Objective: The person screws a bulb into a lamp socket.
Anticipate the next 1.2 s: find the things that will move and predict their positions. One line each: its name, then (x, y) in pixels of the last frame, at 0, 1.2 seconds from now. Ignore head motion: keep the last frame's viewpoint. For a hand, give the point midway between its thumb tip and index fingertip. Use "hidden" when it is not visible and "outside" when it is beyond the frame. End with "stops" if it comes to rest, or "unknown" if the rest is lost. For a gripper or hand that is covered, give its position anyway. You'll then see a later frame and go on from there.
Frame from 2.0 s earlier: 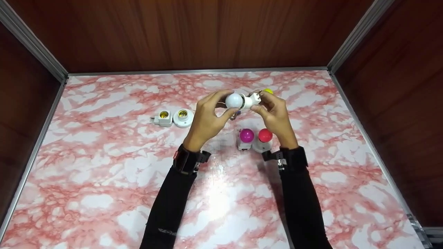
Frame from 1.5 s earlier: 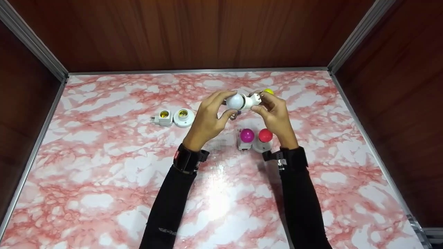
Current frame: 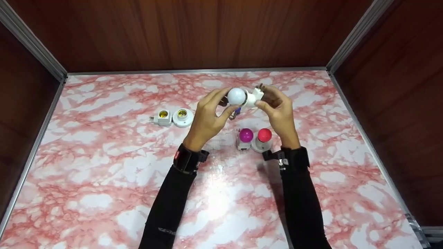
right hand: (261, 93) (253, 100)

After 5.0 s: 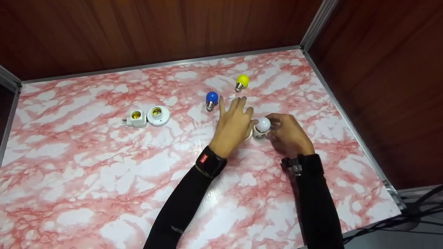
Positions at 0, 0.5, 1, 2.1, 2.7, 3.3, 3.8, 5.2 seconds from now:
yellow light bulb: (242, 82) (242, 82) (242, 82) (243, 82) (268, 60) (256, 60) (220, 79) (210, 91)
round white lamp socket: (159, 115) (159, 115) (159, 115) (163, 111) (163, 97) (166, 94) (182, 103) (186, 97)
left hand: (257, 115) (221, 101) (168, 106) (168, 111) (169, 95) (173, 90) (188, 98) (191, 91)
right hand: (268, 127) (269, 106) (262, 81) (246, 79) (271, 58) (260, 59) (224, 78) (216, 92)

